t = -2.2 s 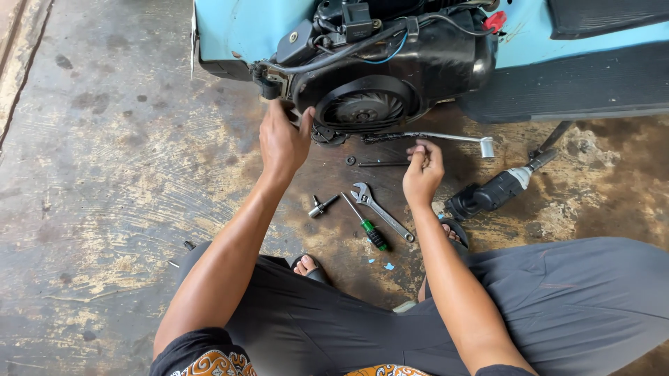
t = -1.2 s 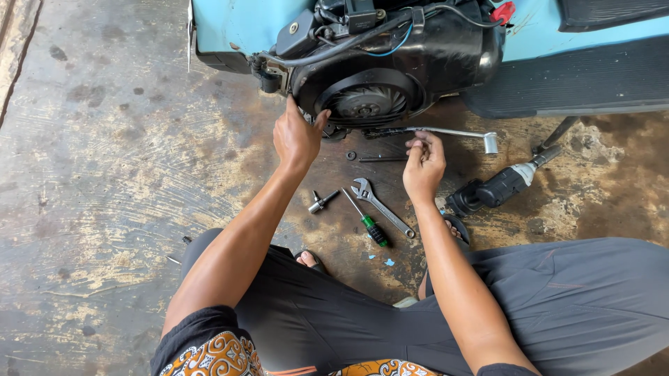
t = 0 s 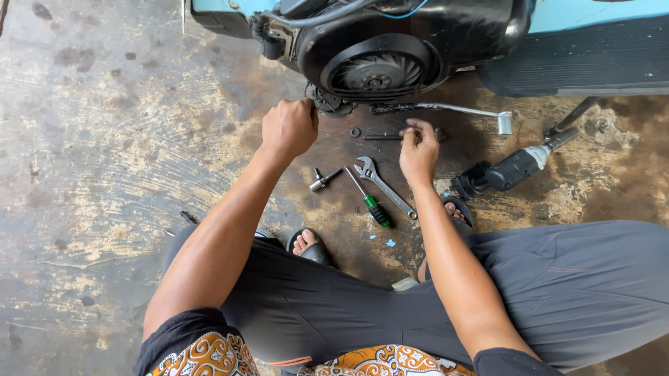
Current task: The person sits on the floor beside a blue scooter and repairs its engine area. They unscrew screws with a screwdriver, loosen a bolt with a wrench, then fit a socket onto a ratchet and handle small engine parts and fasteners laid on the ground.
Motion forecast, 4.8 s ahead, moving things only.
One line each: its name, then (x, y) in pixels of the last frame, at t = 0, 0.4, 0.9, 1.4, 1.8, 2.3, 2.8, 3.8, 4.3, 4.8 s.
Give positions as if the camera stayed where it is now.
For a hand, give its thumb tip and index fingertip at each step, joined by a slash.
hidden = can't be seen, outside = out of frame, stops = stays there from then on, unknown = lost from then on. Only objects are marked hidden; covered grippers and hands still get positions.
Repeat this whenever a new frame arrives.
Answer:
T-shaped metal tool with threaded shaft: (324, 180) (324, 180) (324, 180) (324, 180) (324, 180) (323, 179) (315, 177) (322, 165) (275, 185) (213, 219)
small round dark nut: (355, 133) (355, 133) (355, 133) (355, 133) (355, 133) (355, 133) (355, 133) (350, 195) (354, 210) (354, 210)
left hand: (316, 114)/(306, 117) (282, 170)/(280, 169) (233, 186)/(235, 182) (234, 187)/(236, 184) (265, 185)/(262, 190) (320, 178)/(306, 182) (314, 180)/(308, 184) (324, 160)/(310, 160) (277, 179)/(260, 173) (225, 227)/(200, 210)
right hand: (410, 131)/(406, 123) (360, 157)/(355, 154) (317, 185)/(312, 181) (318, 186)/(314, 183) (354, 187)/(353, 186) (355, 194)/(354, 193) (361, 147)/(361, 140) (348, 197)/(349, 191) (325, 177)/(322, 175) (257, 252)/(246, 234)

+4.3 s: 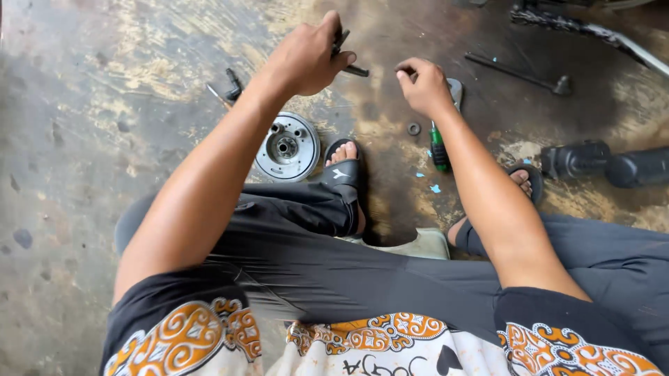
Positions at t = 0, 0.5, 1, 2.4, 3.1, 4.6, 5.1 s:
T-shaped metal tool with threaded shaft: (345, 63) (263, 84) (290, 59) (503, 97) (507, 96) (528, 91) (543, 90)
silver cylindrical socket: (276, 128) (276, 128) (320, 96) (609, 107) (602, 98) outside outside
left hand: (349, 55)/(330, 39) (271, 98)/(246, 65) (301, 69)/(271, 40) (501, 108)/(506, 82) (511, 66)/(513, 75) (517, 47)/(523, 91) (527, 77)/(537, 80)
right hand: (403, 75)/(399, 71) (294, 139)/(287, 115) (312, 103)/(314, 96) (568, 132)/(600, 70) (600, 89)/(587, 105) outside outside

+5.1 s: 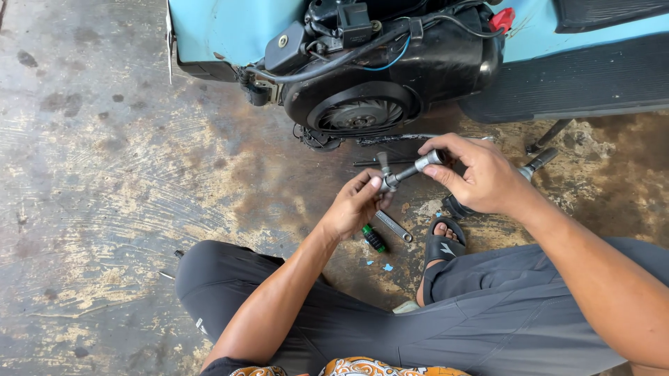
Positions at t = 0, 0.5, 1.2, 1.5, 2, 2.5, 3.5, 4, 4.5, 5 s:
T-shaped metal tool with threaded shaft: (393, 180) (387, 181) (387, 192) (379, 186) (377, 190) (379, 191) (383, 192) (383, 193) (385, 198) (378, 192)
silver cylindrical socket: (430, 161) (420, 171) (417, 188) (406, 182) (402, 189) (404, 189) (411, 189) (409, 189) (411, 196) (403, 189)
left hand: (376, 178)/(385, 176) (371, 175)/(385, 171) (380, 179)/(382, 190) (370, 174)/(373, 186) (370, 178)/(372, 190) (373, 179)/(374, 191) (379, 179)/(380, 192) (379, 180)/(380, 195) (381, 184)/(383, 197) (373, 177)/(378, 189)
right hand: (431, 171)/(423, 154) (423, 187)/(414, 156) (417, 201)/(415, 167) (408, 197)/(406, 172) (409, 193)/(417, 193) (417, 185)/(422, 190) (412, 210)/(407, 175) (412, 196)/(416, 183) (412, 202)/(415, 191) (409, 200)/(401, 177)

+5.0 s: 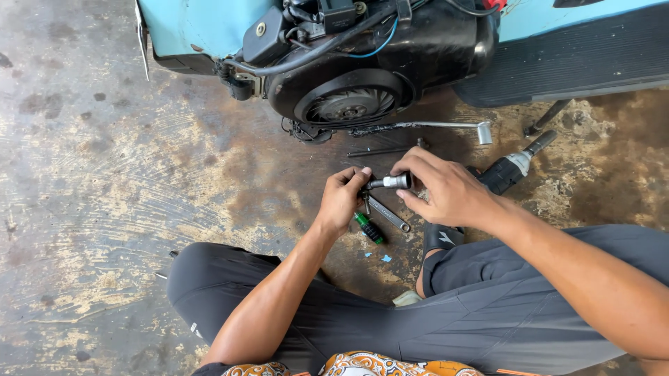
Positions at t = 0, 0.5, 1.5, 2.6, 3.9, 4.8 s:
left hand: (366, 170)/(372, 182) (359, 164)/(372, 180) (368, 166)/(376, 185) (364, 161)/(373, 181) stops
right hand: (403, 194)/(394, 170) (402, 196)/(399, 163) (395, 200)/(397, 164) (399, 185)/(406, 171) (395, 189)/(390, 154) (393, 192)/(391, 151)

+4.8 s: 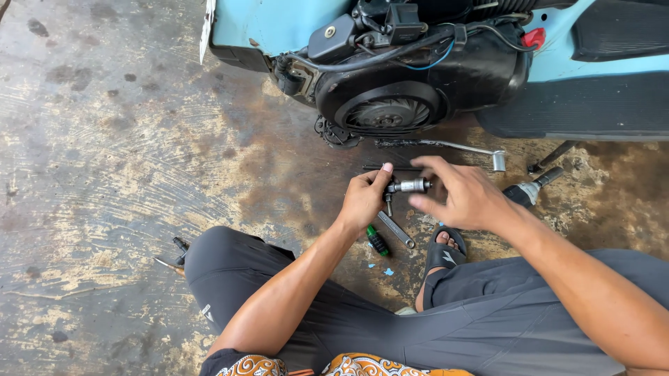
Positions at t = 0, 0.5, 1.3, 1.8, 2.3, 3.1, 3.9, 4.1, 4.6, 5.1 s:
T-shaped metal tool with threaded shaft: (392, 187) (390, 187) (392, 187) (394, 189) (394, 187) (387, 181) (337, 171) (329, 169) (319, 176) (329, 176)
silver cylindrical socket: (414, 185) (413, 185) (415, 186) (417, 187) (418, 185) (416, 185) (350, 186) (339, 186) (334, 193) (350, 183)
long black socket wrench: (402, 167) (402, 167) (402, 167) (402, 167) (402, 167) (402, 167) (402, 167) (402, 167) (386, 165) (371, 167)
left hand: (391, 167)/(396, 187) (388, 166)/(396, 186) (389, 166)/(391, 189) (388, 167)/(391, 190) (389, 166)/(394, 187) (385, 173)/(385, 171) (351, 166)/(339, 170) (345, 167)/(334, 168) (331, 171)/(318, 175) (322, 166)/(324, 167)
right hand: (417, 201)/(417, 164) (420, 201)/(416, 172) (420, 207)/(423, 169) (423, 197)/(422, 177) (419, 200)/(418, 168) (417, 199)/(413, 175) (372, 213)/(373, 204) (399, 173)/(405, 159) (409, 182)/(413, 174) (375, 183)/(381, 181)

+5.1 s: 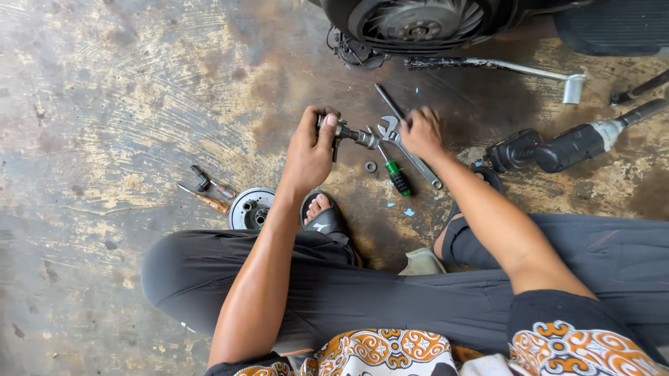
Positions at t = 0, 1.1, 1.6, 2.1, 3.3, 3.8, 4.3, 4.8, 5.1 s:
T-shaped metal tool with threaded shaft: (341, 129) (325, 126) (328, 121) (327, 119) (331, 119) (332, 118) (332, 118) (333, 115) (337, 121)
silver cylindrical socket: (367, 139) (350, 137) (357, 132) stops
long black socket wrench: (397, 111) (374, 104) stops
left hand: (333, 118)/(336, 117) (313, 111)/(308, 102) (316, 107)/(314, 101) (314, 104)/(314, 102) (319, 104)/(319, 99) stops
right hand: (403, 124)/(411, 123) (356, 111)/(343, 137) (370, 108)/(347, 127) (367, 122)/(350, 121) (365, 127)/(354, 118) (364, 121)/(353, 123) (365, 124)/(352, 123) (355, 139)/(354, 117) (344, 148)/(349, 123)

